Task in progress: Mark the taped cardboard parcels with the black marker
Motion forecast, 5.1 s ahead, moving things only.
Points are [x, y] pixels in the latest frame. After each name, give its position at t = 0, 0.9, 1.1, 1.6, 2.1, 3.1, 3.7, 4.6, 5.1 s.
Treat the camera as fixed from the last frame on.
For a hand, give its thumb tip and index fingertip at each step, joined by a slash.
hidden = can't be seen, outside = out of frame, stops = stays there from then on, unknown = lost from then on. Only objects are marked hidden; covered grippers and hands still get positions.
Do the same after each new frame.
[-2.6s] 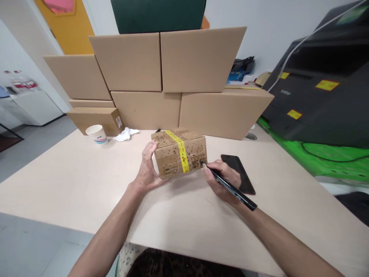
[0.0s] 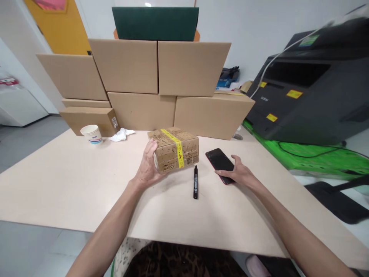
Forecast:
smartphone with red edges: [222, 165] [211, 164] [206, 166] [191, 164] [190, 160] [209, 160] [225, 164] [221, 163] [220, 162]
left hand: [171, 170]/[156, 144] [170, 169]/[151, 141] [170, 168]/[151, 141] [169, 168]/[150, 141] [169, 168]/[149, 140] [170, 168]/[149, 140] [169, 168]/[151, 141] [170, 169]/[152, 142] [168, 169]/[142, 138]
right hand: [215, 169]/[227, 158] [216, 168]/[218, 155] [210, 170]/[212, 157] [197, 167]/[199, 154] [196, 164]/[198, 153] [215, 160]/[218, 154] [225, 161]/[232, 162] [215, 170]/[229, 159] [212, 167]/[220, 157]

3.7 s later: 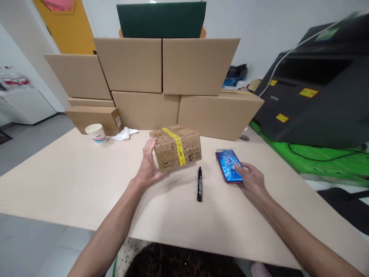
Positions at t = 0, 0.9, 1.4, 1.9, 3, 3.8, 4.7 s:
small cardboard parcel with yellow tape: [176, 148] [177, 148] [175, 147] [162, 146] [185, 139] [160, 133] [175, 142]
black marker: [199, 184] [199, 184] [199, 184] [199, 184] [199, 184] [199, 186] [203, 160]
left hand: [172, 169]/[154, 141] [173, 170]/[156, 142] [171, 170]/[145, 138] [127, 140]/[137, 137] [159, 152]/[153, 139] [141, 143]/[139, 143] [143, 142]/[151, 142]
right hand: [230, 163]/[237, 164] [220, 172]/[234, 161] [216, 169]/[225, 159] [192, 156]/[190, 140] [213, 129]/[210, 138] [196, 174]/[198, 173] [207, 131]/[196, 135]

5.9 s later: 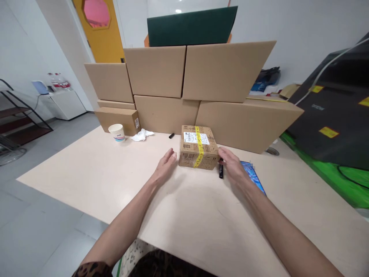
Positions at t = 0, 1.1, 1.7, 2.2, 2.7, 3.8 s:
small cardboard parcel with yellow tape: [198, 147] [196, 150] [190, 155] [200, 157] [195, 154] [196, 164]
left hand: [176, 153]/[175, 149] [177, 164]/[169, 140] [167, 151]/[175, 144] [171, 155]/[180, 147] [167, 152]/[178, 149] [181, 180]/[165, 141]
right hand: [216, 149]/[215, 148] [222, 150]/[214, 141] [211, 158]/[210, 141] [224, 144]/[205, 146] [223, 145]/[207, 147] [212, 151]/[201, 153]

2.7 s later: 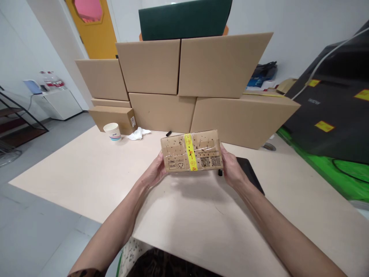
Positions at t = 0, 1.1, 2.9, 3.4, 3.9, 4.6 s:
small cardboard parcel with yellow tape: [192, 152] [193, 162] hidden hidden [190, 155] [193, 157]
black marker: [220, 171] hidden [239, 144] [250, 163] [242, 176] [246, 183]
left hand: [163, 151]/[175, 147] [178, 179]/[162, 139] unknown
right hand: [219, 142]/[204, 144] [208, 148]/[198, 151] [229, 141]/[235, 145] [245, 161]/[235, 151] [213, 167]/[214, 160] [205, 169]/[207, 170]

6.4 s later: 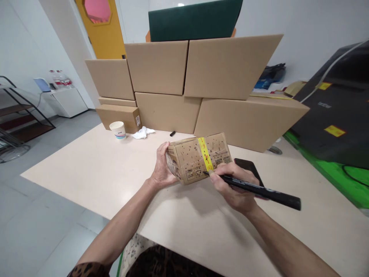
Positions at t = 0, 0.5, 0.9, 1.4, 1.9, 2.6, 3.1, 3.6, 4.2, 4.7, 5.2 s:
black marker: hidden hidden [281, 184] [224, 190] [220, 189] stops
smartphone with red edges: [251, 177] [251, 177] [251, 177] [251, 177] [248, 177] [248, 174] [252, 175] [270, 185] hidden hidden [238, 174]
right hand: [212, 172]/[216, 179] [215, 168]/[219, 176] [238, 158]/[242, 159] [230, 183]/[219, 183] [237, 174]/[248, 166] [235, 172]/[256, 161] [245, 171]/[252, 167] [263, 182]/[266, 163] [219, 182]/[220, 163] [215, 178]/[215, 161] [245, 170]/[250, 158]

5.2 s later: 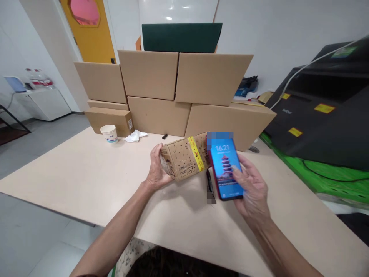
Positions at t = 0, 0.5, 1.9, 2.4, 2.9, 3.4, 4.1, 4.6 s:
small cardboard parcel with yellow tape: [187, 157] [190, 156] [188, 152] [173, 149] [188, 153] [203, 150] [197, 153] [187, 152]
smartphone with red edges: [226, 166] [237, 172] [234, 173] [237, 173] stops
left hand: [180, 174]/[161, 144] [180, 174]/[162, 144] [181, 175]/[158, 142] [152, 145]/[165, 145] [157, 148]/[167, 144] [178, 171]/[178, 155] [178, 164]/[176, 148] [159, 149]/[172, 148]
right hand: [232, 166]/[235, 156] [236, 168]/[245, 168] [229, 174]/[239, 168] [203, 160]/[197, 146] [220, 149]/[205, 142] [238, 148]/[225, 132] [216, 146]/[209, 137] [215, 146]/[204, 143]

